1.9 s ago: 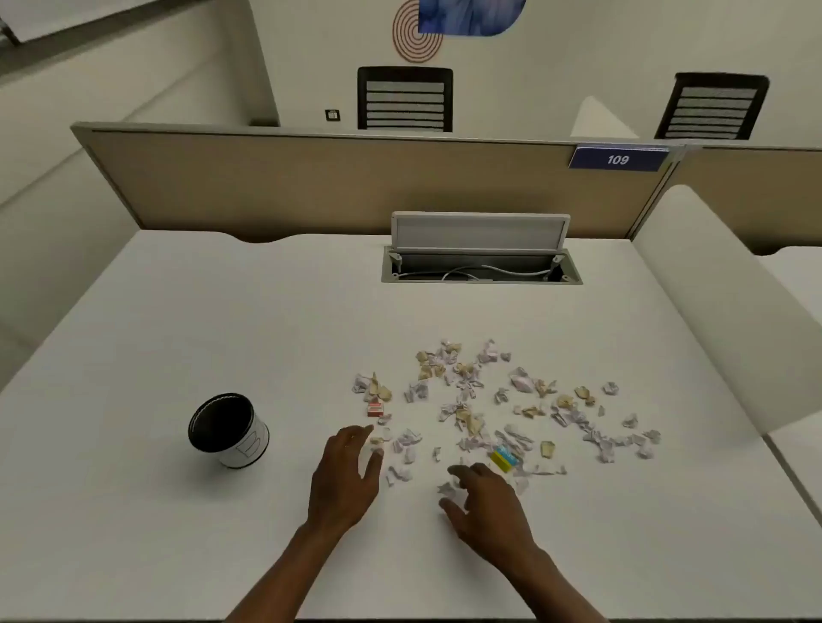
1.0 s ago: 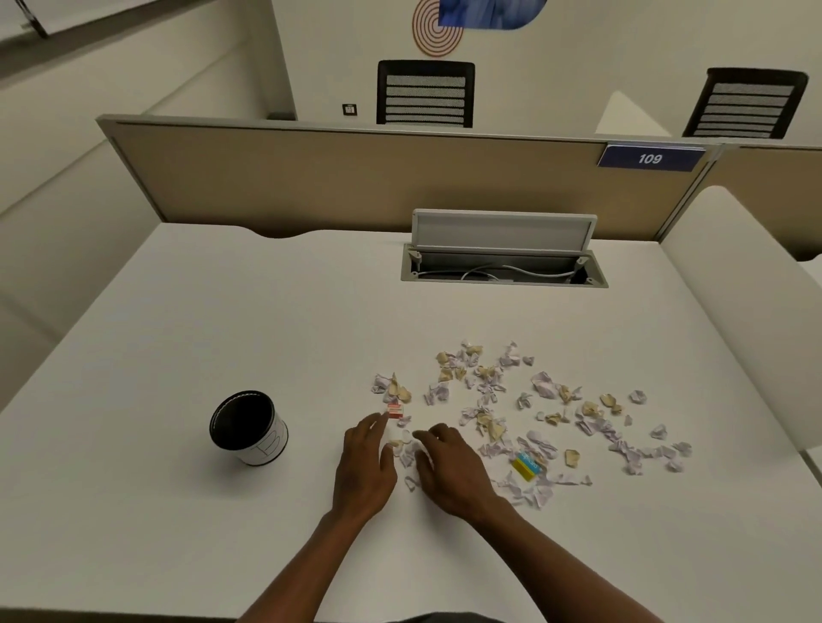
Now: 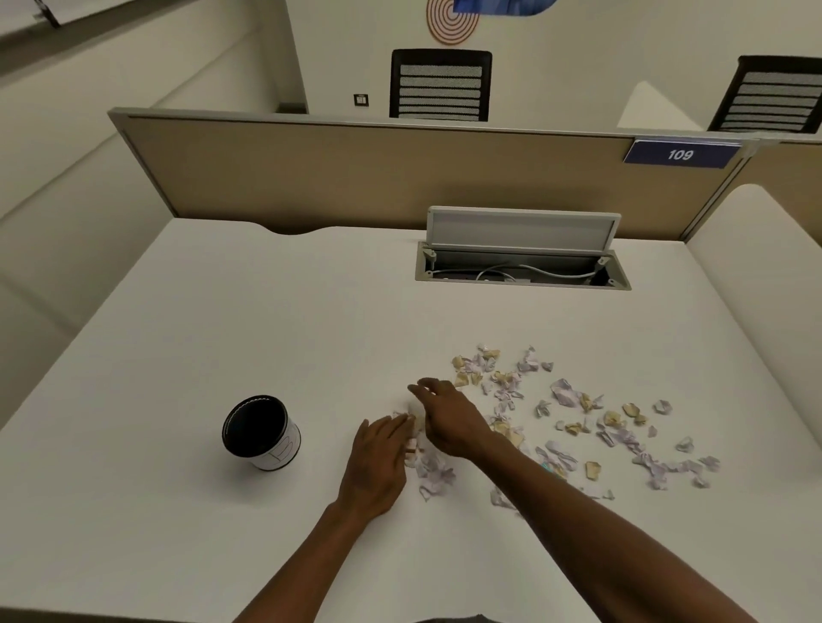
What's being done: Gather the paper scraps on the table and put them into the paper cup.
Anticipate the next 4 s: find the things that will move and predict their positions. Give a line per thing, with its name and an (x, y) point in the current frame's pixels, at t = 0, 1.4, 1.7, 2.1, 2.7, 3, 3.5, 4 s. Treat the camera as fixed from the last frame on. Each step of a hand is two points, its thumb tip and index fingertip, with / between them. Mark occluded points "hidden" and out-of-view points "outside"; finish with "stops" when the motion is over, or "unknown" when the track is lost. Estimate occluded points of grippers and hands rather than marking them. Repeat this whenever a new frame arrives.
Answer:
bunch of paper scraps with a red piece: (423, 456) (423, 471) (407, 461) (346, 413) (264, 412) (262, 431) stops
left hand: (397, 443)/(408, 416) (416, 490)/(415, 456) (395, 482)/(391, 446) (329, 436)/(320, 399) (253, 443)/(251, 407) (246, 445)/(239, 407) (327, 480)/(334, 452) (367, 486)/(363, 456)
right hand: (433, 412)/(414, 383) (417, 489)/(418, 461) (402, 483)/(401, 453) (334, 444)/(330, 414) (260, 430)/(255, 396) (256, 438)/(250, 392) (368, 436)/(355, 419) (522, 513)/(526, 484)

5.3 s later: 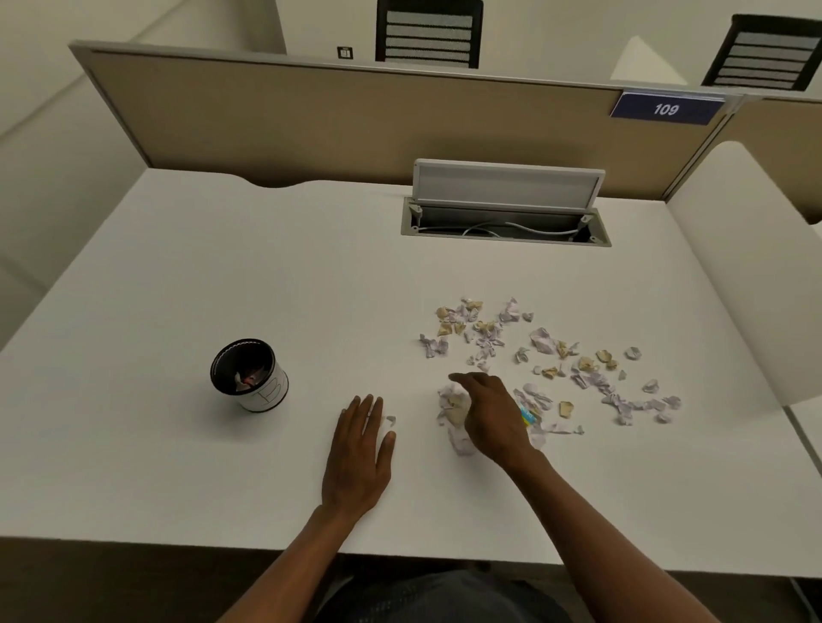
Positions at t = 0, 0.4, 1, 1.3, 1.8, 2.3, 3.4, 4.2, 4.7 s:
bunch of white and yellow paper scraps: (456, 414) (449, 420) (463, 425) (452, 421) (449, 422) (454, 422) (412, 391) (249, 349) (251, 368)
left hand: (388, 433)/(376, 398) (431, 441)/(416, 398) (443, 414)/(434, 377) (429, 420)/(419, 386) (432, 424)/(420, 391) (459, 456)/(426, 381) (407, 405)/(402, 381) (243, 366)/(243, 349) (237, 383)/(236, 349)
right hand: (478, 411)/(453, 374) (472, 422)/(458, 386) (492, 409)/(490, 367) (477, 423)/(463, 387) (470, 417)/(453, 392) (464, 449)/(472, 380) (412, 410)/(412, 391) (247, 366)/(248, 342) (254, 356)/(240, 343)

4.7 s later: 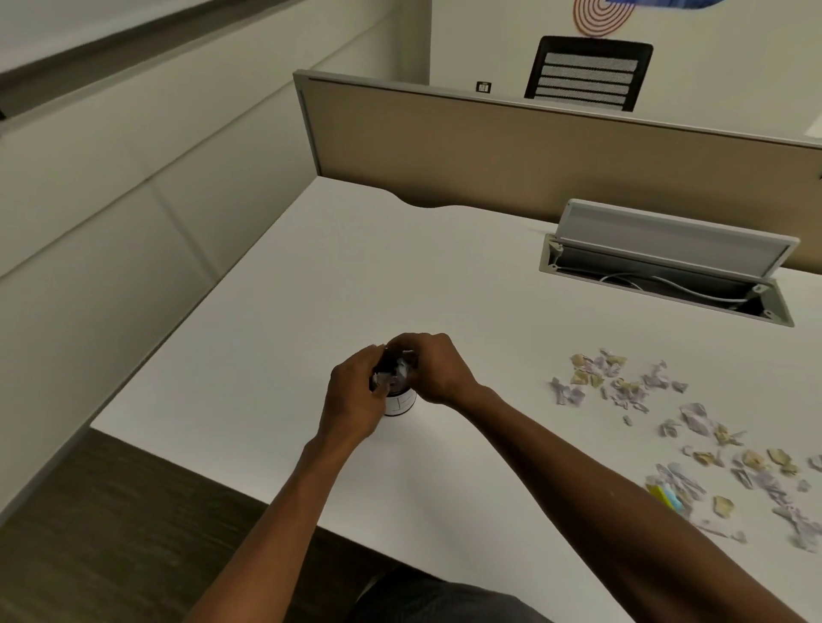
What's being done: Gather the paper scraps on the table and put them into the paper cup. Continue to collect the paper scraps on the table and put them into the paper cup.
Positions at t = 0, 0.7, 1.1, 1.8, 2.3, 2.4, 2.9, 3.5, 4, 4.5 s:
bunch of white and tan paper scraps: (600, 378) (600, 378) (600, 378) (552, 404) (557, 407) (558, 406) (540, 408) (561, 425) (555, 424) (551, 430)
left hand: (385, 385)/(391, 354) (511, 413)/(515, 392) (578, 417)/(587, 394) (507, 412)/(509, 382) (514, 428)/(513, 399) (514, 427)/(514, 398) (508, 424)/(507, 397) (522, 466)/(516, 413) (549, 468)/(534, 389) (547, 452)/(549, 400)
right hand: (406, 364)/(394, 349) (543, 474)/(536, 456) (636, 413)/(619, 386) (571, 409)/(558, 383) (605, 421)/(580, 387) (604, 411)/(584, 375) (555, 400)/(549, 377) (625, 424)/(628, 405) (573, 424)/(581, 397) (553, 453)/(554, 404)

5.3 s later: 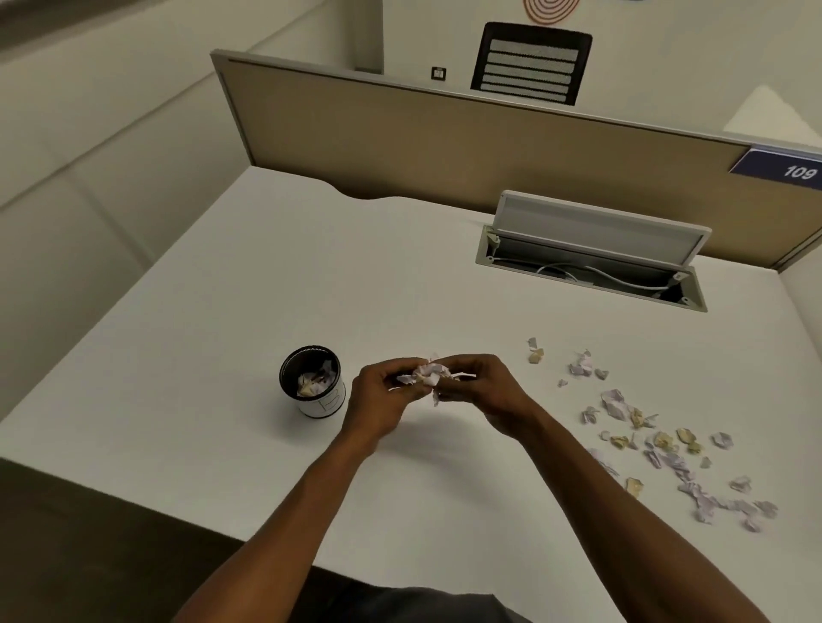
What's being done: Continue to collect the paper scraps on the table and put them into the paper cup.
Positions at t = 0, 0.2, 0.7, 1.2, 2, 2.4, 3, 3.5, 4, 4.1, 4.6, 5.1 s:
bunch of white and tan paper scraps: (430, 376) (385, 346) (306, 363) (318, 373) (314, 378) (314, 378) (314, 378) (314, 378) (314, 378) (314, 378) (314, 378) hidden
bunch of paper scraps with a blue-yellow piece: (601, 470) (601, 470) (601, 470) (601, 470) (601, 470) (574, 482) (586, 497) (579, 493) (571, 483) (568, 478) (519, 431) (382, 367)
left hand: (432, 385)/(428, 362) (389, 354)/(382, 334) (308, 375)/(299, 355) (310, 369)/(314, 350) (534, 440)/(528, 402) (540, 464)/(541, 425) (581, 525)/(583, 451) (563, 511)/(576, 452) (569, 499)/(571, 468) (564, 495)/(566, 467) (522, 441)/(521, 418) (379, 377)/(385, 355)
right hand: (431, 381)/(428, 372) (389, 351)/(384, 343) (311, 372)/(312, 359) (333, 364)/(323, 356) (575, 509)/(590, 474) (605, 499)/(601, 445) (601, 521)/(610, 472) (566, 527)/(605, 474) (568, 492)/(574, 476) (561, 488)/(569, 473) (512, 444)/(518, 424) (379, 384)/(382, 361)

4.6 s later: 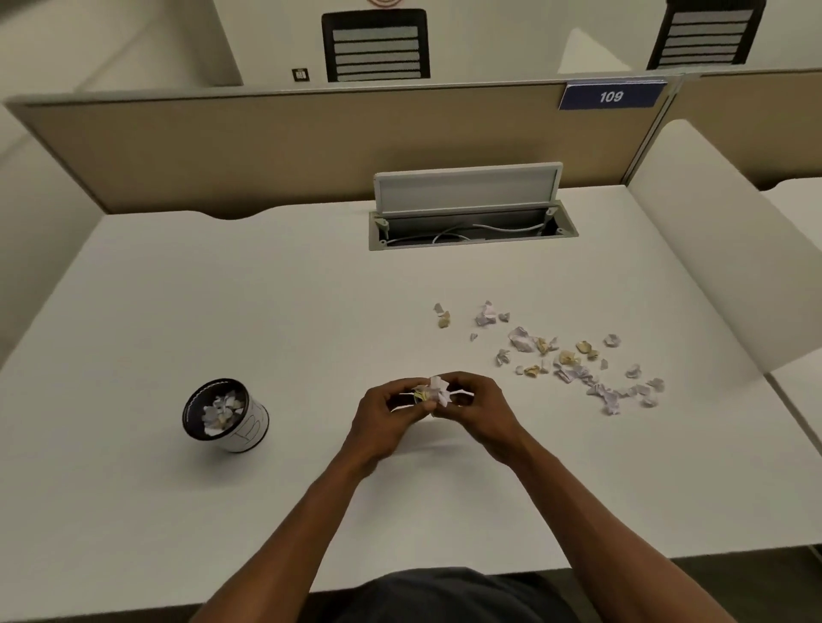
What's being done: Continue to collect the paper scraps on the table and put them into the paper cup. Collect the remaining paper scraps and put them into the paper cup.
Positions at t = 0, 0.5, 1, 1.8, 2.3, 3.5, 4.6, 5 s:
bunch of paper scraps with a blue-yellow piece: (432, 393) (280, 379) (213, 402) (220, 410) stops
bunch of lilac-white and yellow paper scraps: (560, 362) (560, 362) (560, 362) (560, 362) (560, 362) (537, 393) (518, 399) (513, 403)
left hand: (435, 401)/(431, 381) (277, 388)/(277, 365) (213, 423)/(203, 382) (367, 426)/(368, 399) (459, 422)/(459, 398) (522, 403)/(527, 378) (510, 430)/(495, 356) (507, 424)/(509, 391)
right hand: (428, 406)/(429, 386) (281, 396)/(279, 373) (214, 399)/(212, 374) (497, 411)/(502, 393) (577, 415)/(578, 391) (550, 372)/(539, 344) (543, 441)/(550, 376) (519, 427)/(524, 377)

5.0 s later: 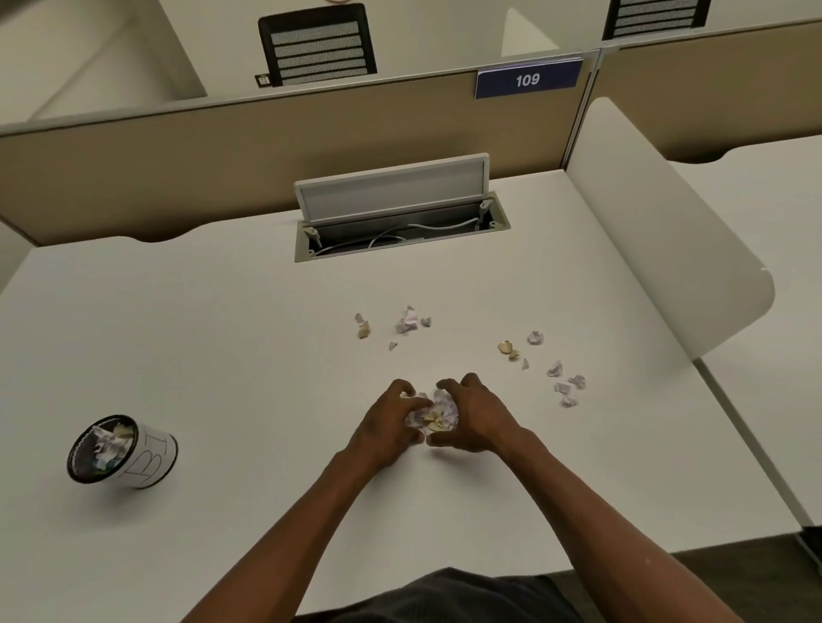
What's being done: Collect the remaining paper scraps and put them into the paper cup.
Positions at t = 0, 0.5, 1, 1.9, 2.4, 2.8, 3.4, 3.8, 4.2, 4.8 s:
bunch of lilac-white and yellow paper scraps: (434, 412) (410, 424) (312, 405) (62, 445) (56, 453) (64, 460) (65, 454) (50, 462) stops
left hand: (422, 436)/(426, 401) (407, 434)/(408, 421) (320, 411)/(316, 399) (95, 450)/(90, 431) (59, 471)/(56, 443) (91, 479)/(86, 452) (111, 461)/(120, 434) (85, 455)/(98, 444) (94, 468)/(70, 443) (89, 471)/(61, 445)
right hand: (429, 439)/(441, 385) (413, 431)/(417, 419) (325, 406)/(324, 400) (83, 440)/(89, 407) (126, 418)/(92, 408) (138, 425)/(118, 422) (196, 459)/(182, 438) (209, 428)/(196, 426) (203, 439)/(188, 442) (105, 436)/(86, 428)

